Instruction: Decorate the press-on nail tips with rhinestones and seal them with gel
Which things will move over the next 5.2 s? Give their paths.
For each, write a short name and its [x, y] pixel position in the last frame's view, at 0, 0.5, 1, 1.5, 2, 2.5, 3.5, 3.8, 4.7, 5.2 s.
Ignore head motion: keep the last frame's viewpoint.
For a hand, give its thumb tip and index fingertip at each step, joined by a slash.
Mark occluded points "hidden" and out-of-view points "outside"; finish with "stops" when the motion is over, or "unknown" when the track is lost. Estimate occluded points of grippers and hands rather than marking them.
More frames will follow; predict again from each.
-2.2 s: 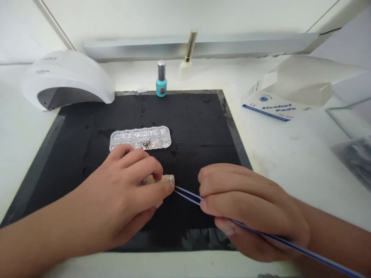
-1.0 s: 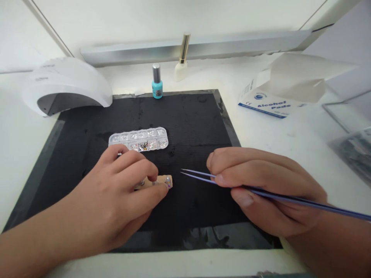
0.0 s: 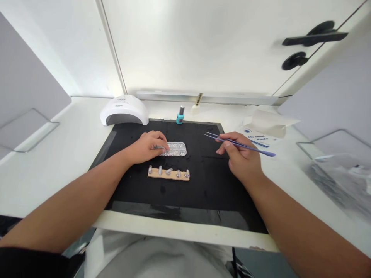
blue tweezers: [239, 144] [235, 143] [240, 143] [237, 144] [237, 149] [217, 125] [198, 140] [194, 144] stops
clear plastic rhinestone case: [170, 149] [171, 148] [164, 144] [169, 150] [172, 153] [173, 152] stops
left hand: [163, 149]/[168, 151] [162, 150]/[170, 153] [164, 147]/[162, 139] [156, 153]/[172, 143] [166, 156]/[167, 147] [161, 157]/[169, 148] [170, 146]/[171, 150] stops
right hand: [223, 140]/[218, 136] [221, 140]/[216, 137] [224, 139]/[219, 136] [221, 140]/[216, 138] [224, 144]/[217, 141] [204, 128]/[195, 127] [186, 145]/[180, 147] [185, 147]/[182, 148] [183, 151]/[174, 150] [185, 150]/[177, 147]

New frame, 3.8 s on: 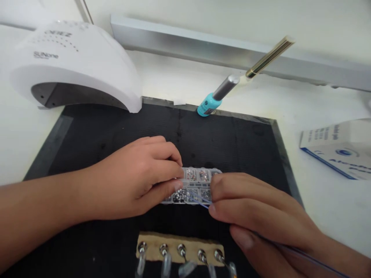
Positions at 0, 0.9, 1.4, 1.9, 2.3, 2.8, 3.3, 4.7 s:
blue tweezers: [281, 246] [272, 247] [278, 246] hidden hidden hidden hidden hidden
left hand: [181, 179]/[179, 186] [181, 180]/[179, 188] [182, 179]/[178, 187] [174, 186]/[177, 179] [170, 275]/[190, 236] [171, 254]/[198, 245] [177, 251]/[196, 240] outside
right hand: [236, 233]/[222, 219] [218, 219]/[198, 223] [227, 222]/[209, 225] unknown

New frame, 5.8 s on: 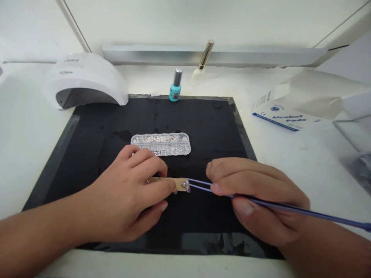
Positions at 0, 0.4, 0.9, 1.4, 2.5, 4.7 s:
blue tweezers: [278, 206] [285, 192] [290, 187] hidden [200, 136] hidden
left hand: [163, 197]/[173, 189] [163, 200]/[175, 188] [156, 191]/[170, 180] [147, 142]/[154, 136] [157, 140]/[163, 141] [149, 149]/[158, 137]
right hand: [232, 194]/[209, 192] [237, 188]/[215, 185] [235, 180]/[214, 179] [238, 173]/[214, 177] [178, 144]/[169, 142] [249, 220]/[223, 220]

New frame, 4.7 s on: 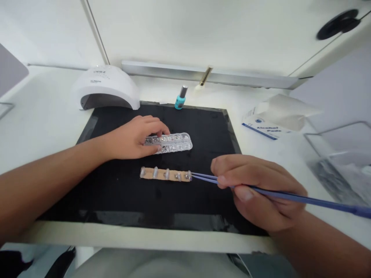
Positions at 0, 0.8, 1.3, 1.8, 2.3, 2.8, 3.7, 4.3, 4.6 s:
blue tweezers: [281, 196] [258, 200] [253, 201] [252, 201] [252, 200] [256, 183] [260, 174] stops
left hand: [160, 147]/[168, 139] [170, 183]/[178, 183] [173, 182]/[183, 181] [174, 183]/[183, 181] [173, 182]/[181, 183] [171, 180]/[181, 182] [172, 181]/[184, 180] [173, 180]/[182, 183] [171, 181]/[178, 184]
right hand: [234, 190]/[218, 191] [216, 188]/[206, 189] [215, 191]/[205, 192] [213, 190]/[204, 192] [214, 189]/[205, 191] [231, 181]/[216, 180] [231, 173]/[217, 169] stops

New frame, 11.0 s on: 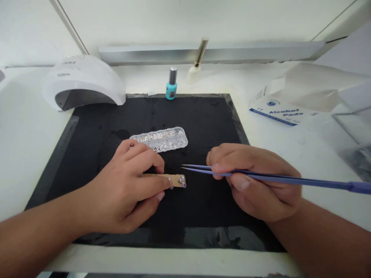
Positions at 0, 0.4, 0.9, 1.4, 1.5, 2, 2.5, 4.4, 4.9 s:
blue tweezers: hidden [278, 179] [280, 179] [281, 172] [265, 167] hidden [217, 122] hidden hidden
left hand: [158, 186]/[172, 186] [158, 186]/[170, 188] [153, 181]/[166, 185] [142, 154]/[143, 153] [134, 141]/[131, 140] [144, 140]/[149, 136] [159, 135]/[160, 140] [157, 131]/[159, 140] [157, 131]/[159, 141]

